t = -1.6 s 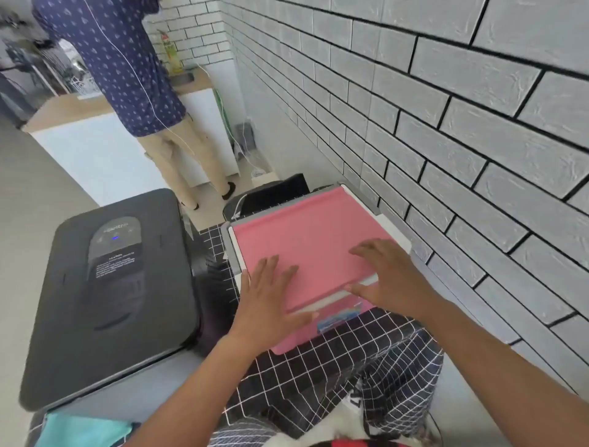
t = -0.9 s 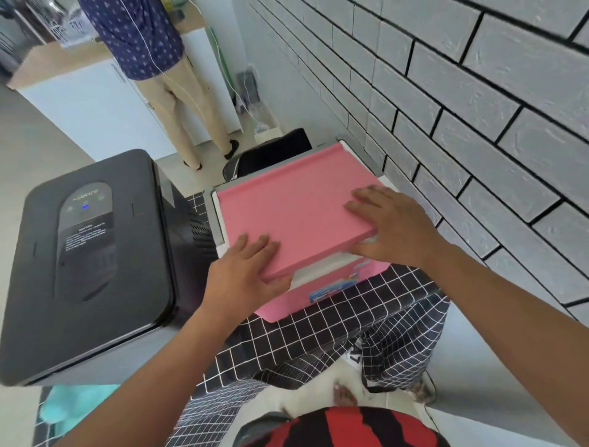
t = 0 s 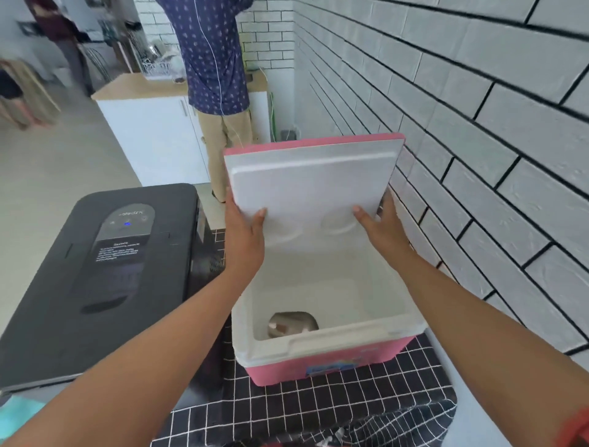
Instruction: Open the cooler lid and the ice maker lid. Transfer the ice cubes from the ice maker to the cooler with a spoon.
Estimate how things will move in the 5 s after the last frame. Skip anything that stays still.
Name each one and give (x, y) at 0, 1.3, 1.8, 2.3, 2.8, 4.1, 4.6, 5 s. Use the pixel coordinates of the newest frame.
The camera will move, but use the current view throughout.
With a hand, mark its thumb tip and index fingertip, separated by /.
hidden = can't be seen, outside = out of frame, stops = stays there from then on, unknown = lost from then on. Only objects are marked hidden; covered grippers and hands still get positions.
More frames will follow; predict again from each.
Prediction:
pink and white cooler lid: (313, 192) (303, 204) stops
black ice maker lid: (99, 300) (99, 300) (108, 301) (88, 291) (86, 230) (101, 188) (105, 184) (105, 184)
left hand: (265, 209)/(236, 186) (239, 230)/(231, 206) (55, 384)/(44, 326) (3, 365)/outside (7, 249)/outside (81, 230)/(28, 189) (221, 274)/(224, 246) (259, 278)/(241, 253)
right hand: (352, 209)/(372, 185) (283, 244)/(293, 211) (120, 380)/(147, 309) (120, 341)/(138, 303) (105, 218)/(127, 184) (162, 248)/(171, 204) (274, 276)/(292, 239) (310, 285)/(312, 269)

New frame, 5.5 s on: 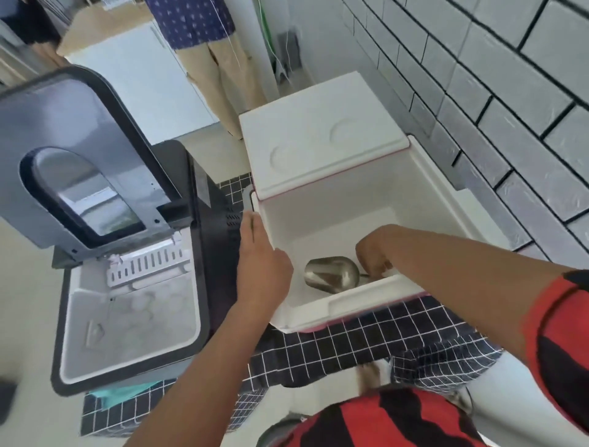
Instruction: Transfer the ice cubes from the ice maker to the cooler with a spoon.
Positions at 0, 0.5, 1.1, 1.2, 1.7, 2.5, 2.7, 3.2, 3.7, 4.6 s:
metal ice scoop: (333, 275) (329, 268) (333, 218) (320, 218) (99, 291) (141, 321) (134, 333) (144, 318) (134, 314) (123, 318)
scoopful of ice cubes: hidden hidden hidden hidden hidden hidden hidden (147, 320) (139, 312) (129, 314)
left hand: (274, 250)/(252, 212) (272, 247)/(251, 212) (270, 237)/(261, 218) (257, 231)/(255, 209) (57, 310)/(44, 281) (73, 332)/(51, 293) (73, 331)/(53, 294) (76, 327)/(55, 293) (74, 326)/(57, 293) (68, 330)/(56, 295)
right hand: (382, 274)/(385, 272) (374, 259)/(364, 258) (359, 226)/(371, 224) (353, 229)/(367, 230) (176, 275)/(194, 275) (188, 273)/(190, 278) (176, 295)/(180, 300) (179, 305)/(187, 302) (176, 298)/(182, 293) (164, 299)/(170, 293)

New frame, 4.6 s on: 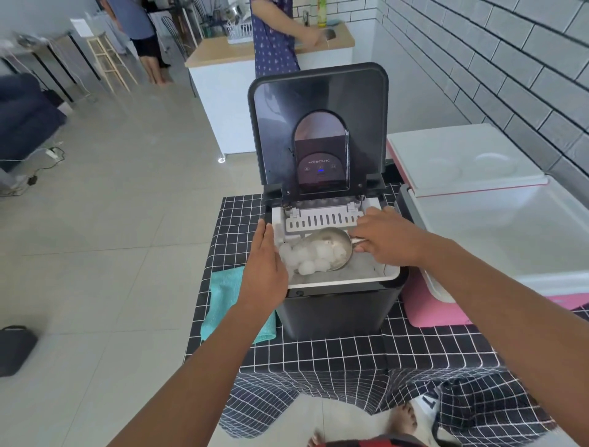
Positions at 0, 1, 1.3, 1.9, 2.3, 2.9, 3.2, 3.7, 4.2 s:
metal ice scoop: (327, 250) (405, 219) (504, 227) (514, 259) (504, 249) (439, 200) (378, 227) (334, 260) (325, 265)
scoopful of ice cubes: (314, 253) (395, 220) (496, 227) hidden hidden hidden hidden hidden hidden
left hand: (270, 251)/(265, 222) (334, 217)/(330, 191) (445, 203)/(444, 177) (425, 239)/(420, 208) (431, 238)/(430, 203) (341, 219)/(335, 191) (279, 252)/(263, 220) (273, 252)/(261, 219) (274, 250)/(262, 219)
right hand: (352, 246)/(354, 244) (442, 232)/(469, 235) (544, 237)/(551, 241) (551, 252)/(549, 259) (539, 250)/(540, 252) (478, 204)/(480, 205) (410, 211)/(405, 218) (368, 246)/(368, 253) (348, 262)/(354, 260)

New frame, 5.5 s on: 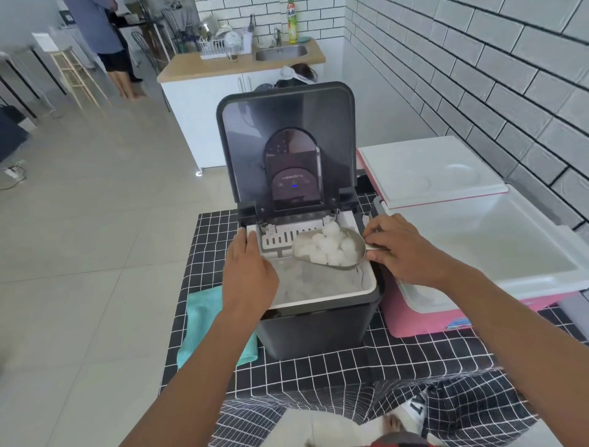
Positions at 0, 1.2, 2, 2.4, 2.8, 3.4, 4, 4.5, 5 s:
metal ice scoop: (333, 249) (476, 250) (352, 236) (319, 277) (307, 278) (301, 281) (312, 270) (321, 260) (404, 234)
scoopful of ice cubes: hidden hidden hidden hidden (287, 283) (290, 281) (301, 267) (314, 258) (393, 230)
left hand: (258, 258)/(249, 230) (407, 243)/(385, 217) (256, 266)/(242, 241) (252, 268)/(237, 239) (251, 267)/(238, 238) (253, 265)/(238, 238) (251, 265)/(239, 242) (251, 269)/(243, 248) (333, 224)/(321, 199)
right hand: (364, 252)/(363, 245) (503, 241)/(502, 242) (388, 219)/(395, 224) (343, 266)/(348, 266) (337, 271)/(337, 273) (321, 278)/(324, 277) (338, 272)/(339, 265) (351, 262)/(353, 256) (439, 243)/(438, 241)

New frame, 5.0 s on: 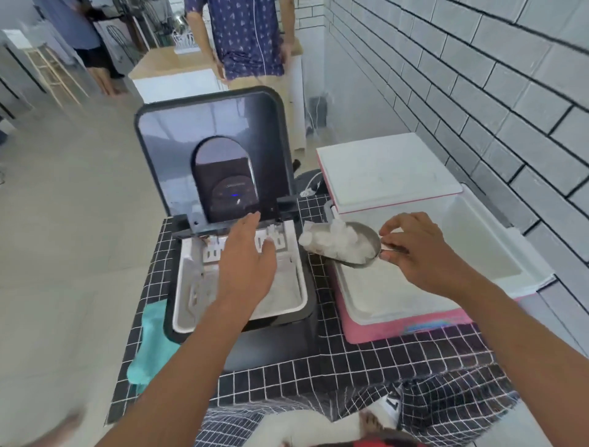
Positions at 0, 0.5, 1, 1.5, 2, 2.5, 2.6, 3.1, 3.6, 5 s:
metal ice scoop: (345, 243) (427, 250) (424, 246) (354, 217) (312, 254) (275, 286) (268, 290) (254, 293) (265, 294) (240, 286)
scoopful of ice cubes: (335, 240) (422, 250) hidden hidden hidden hidden hidden hidden hidden hidden
left hand: (266, 238)/(255, 211) (356, 252)/(333, 223) (352, 251)/(335, 222) (283, 241)/(264, 212) (188, 280)/(172, 248) (185, 282)/(171, 248) (186, 281)/(171, 248) (187, 279)/(171, 246) (190, 278)/(174, 246) (186, 272)/(176, 247)
right hand: (379, 253)/(379, 251) (457, 251)/(458, 245) (459, 241)/(455, 239) (388, 217)/(388, 213) (276, 264)/(271, 268) (292, 270)/(290, 271) (290, 274)/(291, 276) (281, 278)/(280, 278) (288, 277)/(288, 278) (262, 287)/(271, 280)

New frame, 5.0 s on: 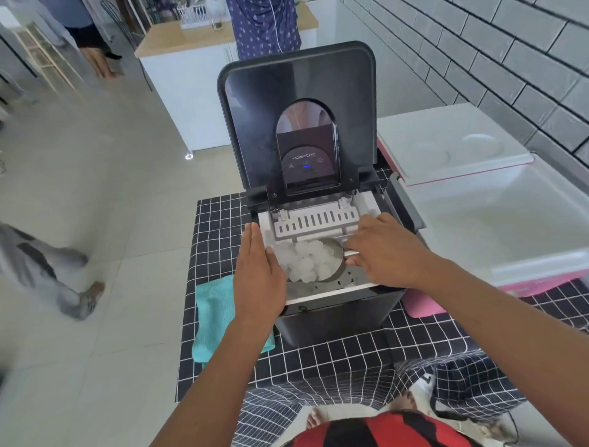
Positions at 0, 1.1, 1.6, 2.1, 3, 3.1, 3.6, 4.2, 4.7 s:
metal ice scoop: (318, 260) (341, 236) (426, 197) (520, 218) (436, 199) (418, 207) (364, 244) (365, 233) (360, 242)
scoopful of ice cubes: (307, 260) (331, 234) (415, 192) (511, 218) hidden hidden hidden hidden hidden
left hand: (266, 246)/(250, 221) (267, 249)/(254, 223) (359, 206)/(357, 174) (434, 222)/(409, 192) (330, 194)/(340, 187) (293, 217)/(298, 206) (267, 249)/(252, 224) stops
right hand: (345, 260)/(351, 254) (374, 244)/(372, 233) (465, 208)/(470, 210) (560, 218)/(557, 216) (476, 208)/(487, 195) (455, 214)/(467, 199) (398, 216)/(393, 225) (398, 224)/(394, 216) (394, 226)/(382, 218)

